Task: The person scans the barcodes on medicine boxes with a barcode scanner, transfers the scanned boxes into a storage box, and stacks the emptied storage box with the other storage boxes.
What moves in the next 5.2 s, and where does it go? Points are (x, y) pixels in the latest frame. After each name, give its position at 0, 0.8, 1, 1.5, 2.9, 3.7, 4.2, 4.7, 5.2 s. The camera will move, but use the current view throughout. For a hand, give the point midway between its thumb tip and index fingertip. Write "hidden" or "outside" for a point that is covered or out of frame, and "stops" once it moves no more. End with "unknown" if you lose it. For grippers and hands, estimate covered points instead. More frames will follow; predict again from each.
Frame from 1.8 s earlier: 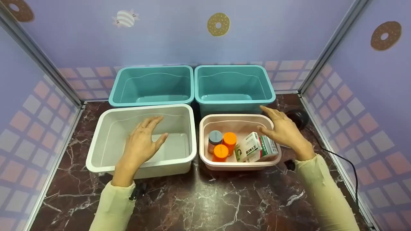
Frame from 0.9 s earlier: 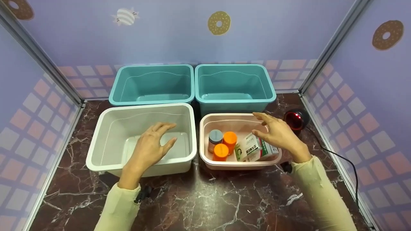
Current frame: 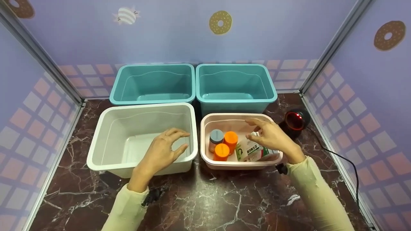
left hand: (187, 137) (198, 145) (200, 146) (206, 149) (220, 160) (222, 165) (220, 164) stops
right hand: (243, 126) (239, 130) (238, 131) (237, 133) (236, 136) (234, 135) (232, 136) stops

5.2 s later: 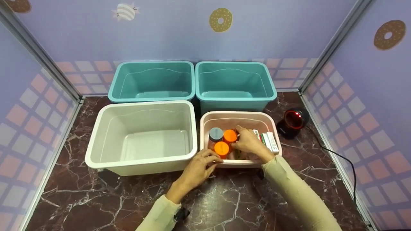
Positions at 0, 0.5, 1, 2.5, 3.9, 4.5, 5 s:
orange medicine bottle: (229, 139) (229, 139) (231, 137) (250, 125) (277, 115) (286, 116) (290, 117)
right hand: (230, 135) (230, 135) (231, 133) (250, 118) (279, 108) (288, 108) (292, 109)

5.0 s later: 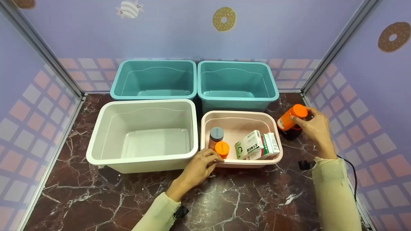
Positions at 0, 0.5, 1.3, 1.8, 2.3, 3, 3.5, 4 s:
orange medicine bottle: (292, 117) (293, 120) (295, 122) (294, 120) (291, 113) (288, 106) (285, 100) (282, 94)
right hand: (294, 110) (296, 112) (297, 114) (297, 112) (293, 105) (292, 98) (289, 92) (286, 86)

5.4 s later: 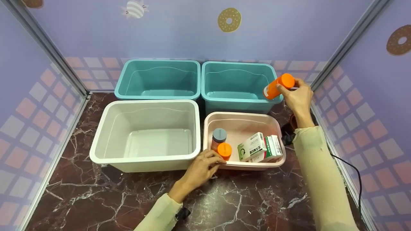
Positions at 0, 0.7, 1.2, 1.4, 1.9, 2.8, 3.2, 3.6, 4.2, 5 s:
orange medicine bottle: (279, 87) (271, 88) (268, 90) (267, 90) (265, 91) (252, 94) stops
right hand: (281, 80) (272, 83) (268, 86) (267, 87) (265, 88) (265, 86) (265, 88) (263, 91) (262, 97) (253, 110)

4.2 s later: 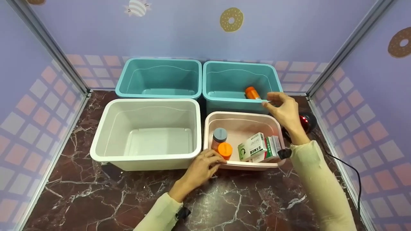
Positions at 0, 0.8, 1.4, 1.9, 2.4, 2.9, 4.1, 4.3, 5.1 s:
right hand: (263, 97) (255, 110) (247, 119) (238, 128) (232, 135) (228, 142) (222, 149) (222, 149) (228, 145)

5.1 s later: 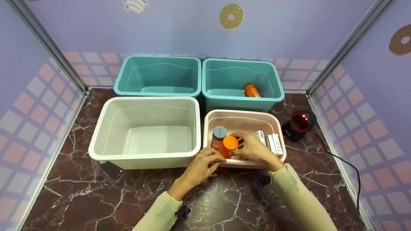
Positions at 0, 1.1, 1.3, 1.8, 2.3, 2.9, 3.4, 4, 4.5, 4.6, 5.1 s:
orange medicine bottle: (228, 147) (243, 132) (246, 130) (259, 123) (268, 119) (274, 120) (283, 118) (293, 118) (296, 119) (297, 119) (299, 121)
right hand: (227, 144) (244, 128) (247, 125) (260, 117) (270, 113) (276, 113) (285, 112) (295, 112) (298, 112) (299, 112) (301, 114)

